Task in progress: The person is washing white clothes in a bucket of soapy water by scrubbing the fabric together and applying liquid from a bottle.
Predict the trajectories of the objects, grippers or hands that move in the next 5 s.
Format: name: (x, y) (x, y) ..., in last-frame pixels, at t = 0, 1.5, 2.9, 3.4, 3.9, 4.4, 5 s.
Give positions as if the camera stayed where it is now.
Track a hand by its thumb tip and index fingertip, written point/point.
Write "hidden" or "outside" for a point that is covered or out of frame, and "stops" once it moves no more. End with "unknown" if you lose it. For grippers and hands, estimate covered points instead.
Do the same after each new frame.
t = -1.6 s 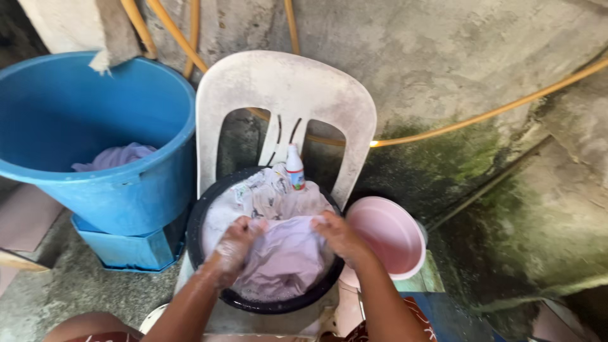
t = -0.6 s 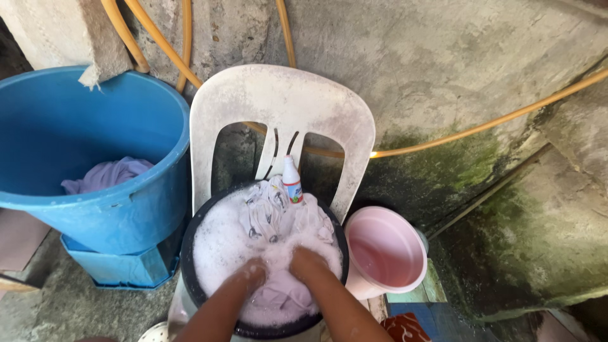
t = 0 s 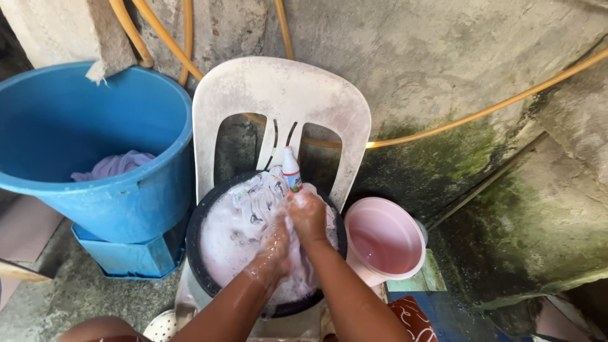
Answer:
wet lavender-white garment: (296, 255) (271, 239) (272, 218) (263, 227) (268, 236) (271, 254) (293, 241)
left hand: (286, 211)/(302, 219) (291, 193)/(286, 202) (298, 264)/(290, 253) (243, 204)/(262, 203) (217, 246)/(217, 239) (284, 208)/(283, 190) (263, 235)/(266, 223)
right hand: (289, 193)/(292, 200) (304, 206)/(308, 193) (291, 167)/(291, 185) (269, 245)/(277, 233) (313, 209)/(312, 208) (273, 288)/(273, 288) (329, 209)/(323, 202)

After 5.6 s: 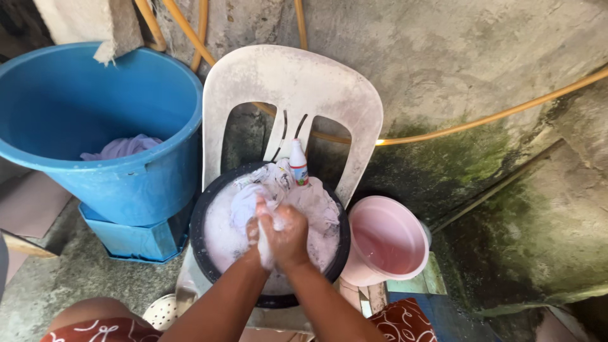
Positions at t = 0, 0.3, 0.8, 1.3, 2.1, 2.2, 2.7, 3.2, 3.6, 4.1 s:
wet lavender-white garment: (258, 217) (261, 215) (276, 235) (264, 222) (261, 220) (263, 219) (260, 228) (279, 226) (289, 229) (283, 228)
left hand: (282, 198)/(294, 202) (280, 205)/(295, 211) (282, 187)/(285, 193) (288, 210)/(297, 212) (291, 233)/(291, 227) (292, 231)/(293, 225) (272, 202)/(261, 199) (257, 196)/(279, 198) (266, 201)/(289, 205) (260, 204)/(287, 212)
right hand: (274, 211)/(274, 209) (271, 213)/(276, 220) (289, 224)/(293, 225) (288, 187)/(292, 199) (263, 260)/(258, 224) (280, 252)/(277, 220) (274, 245)/(270, 223) (291, 211)/(287, 210) (311, 184)/(322, 191) (293, 175)/(312, 165)

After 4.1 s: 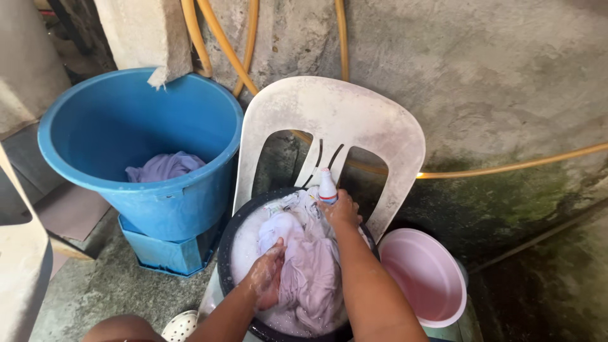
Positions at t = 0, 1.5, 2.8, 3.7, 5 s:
wet lavender-white garment: (304, 264) (288, 269) (309, 272) (308, 266) (315, 278)
small white bottle with red and blue label: (328, 190) (327, 263) (329, 187) (329, 200) (329, 200)
left hand: (282, 237)/(309, 246) (331, 328)/(326, 324) (295, 268)/(296, 267) (274, 226)/(278, 221) (307, 286)/(303, 274)
right hand: (317, 205)/(337, 195) (342, 269)/(339, 240) (321, 205)/(333, 198) (337, 253)/(334, 248) (346, 236)/(348, 231)

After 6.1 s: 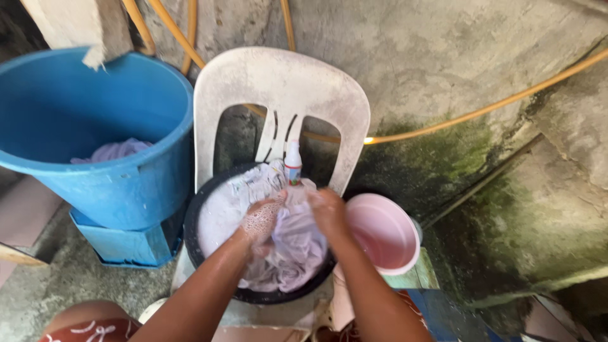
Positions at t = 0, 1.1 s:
wet lavender-white garment: (293, 242) (284, 231)
left hand: (285, 204)/(289, 209) (279, 199)/(285, 196)
right hand: (312, 195)/(318, 205) (302, 220)/(304, 226)

